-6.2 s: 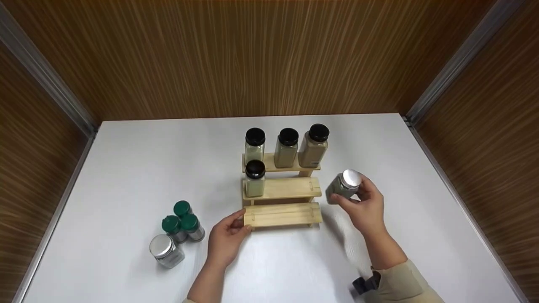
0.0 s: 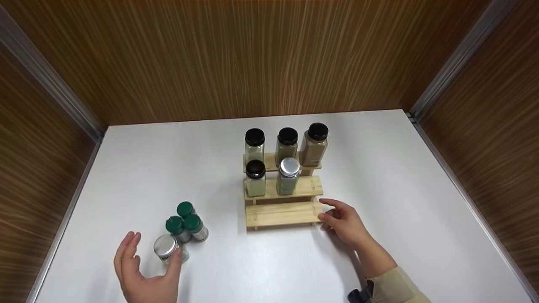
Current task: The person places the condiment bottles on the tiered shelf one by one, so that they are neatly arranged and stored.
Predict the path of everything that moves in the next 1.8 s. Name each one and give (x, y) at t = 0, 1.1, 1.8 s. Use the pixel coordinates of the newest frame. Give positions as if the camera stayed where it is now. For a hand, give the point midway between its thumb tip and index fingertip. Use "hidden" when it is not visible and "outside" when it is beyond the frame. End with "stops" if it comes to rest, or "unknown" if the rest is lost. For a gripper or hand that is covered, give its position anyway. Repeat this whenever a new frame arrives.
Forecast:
left hand: (164, 239) (174, 243) (179, 242)

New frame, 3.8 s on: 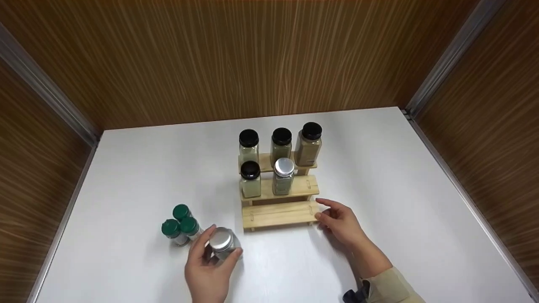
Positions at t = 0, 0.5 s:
silver-lidded glass spice jar: (224, 245) (253, 230)
left hand: (233, 235) (264, 221)

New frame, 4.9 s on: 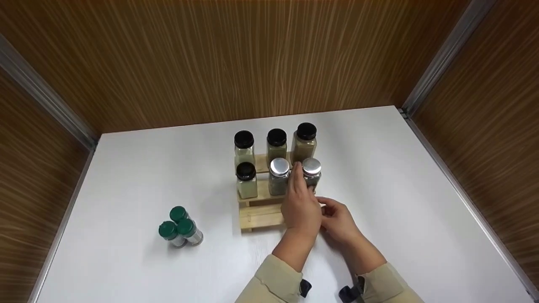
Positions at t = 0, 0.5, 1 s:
left hand: (309, 174) (313, 188) (281, 207)

